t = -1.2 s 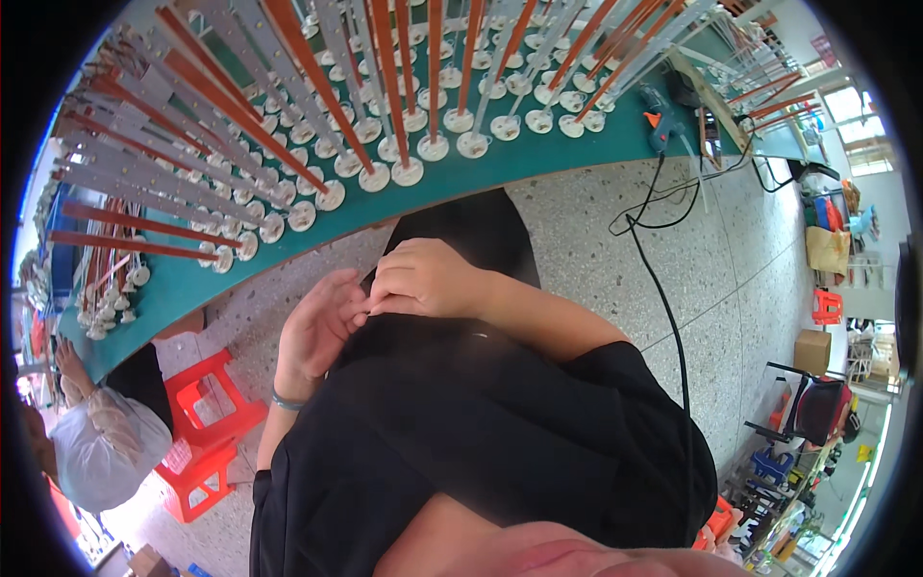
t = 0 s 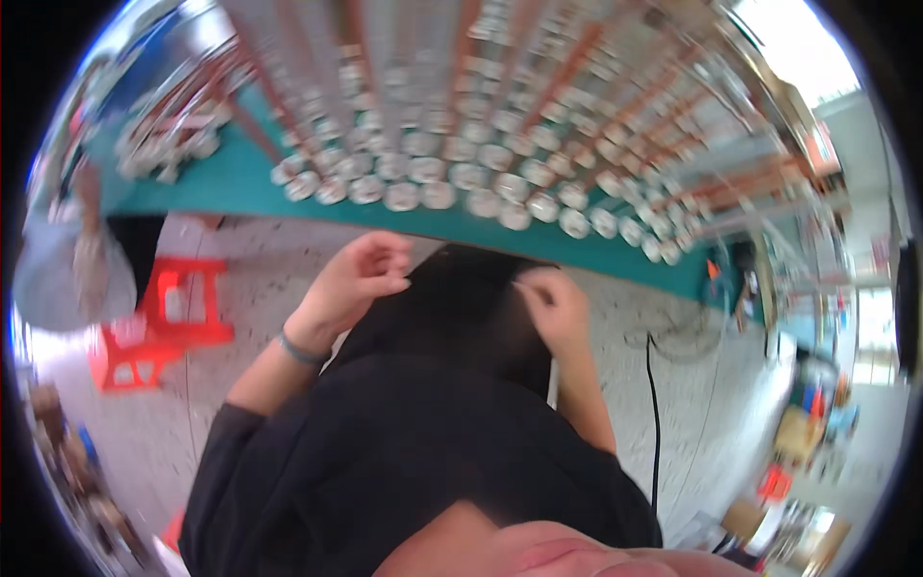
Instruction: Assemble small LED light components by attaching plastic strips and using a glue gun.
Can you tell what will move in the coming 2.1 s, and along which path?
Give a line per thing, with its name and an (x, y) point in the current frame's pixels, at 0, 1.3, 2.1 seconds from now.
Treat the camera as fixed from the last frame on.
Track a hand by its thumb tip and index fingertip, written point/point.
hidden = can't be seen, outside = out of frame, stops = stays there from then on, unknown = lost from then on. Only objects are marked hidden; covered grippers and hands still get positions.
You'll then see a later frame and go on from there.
left hand: (401, 288)/(404, 250) (365, 305)/(368, 307) (386, 305)/(384, 311)
right hand: (524, 288)/(529, 285) (652, 290)/(659, 284) (719, 280)/(715, 291)

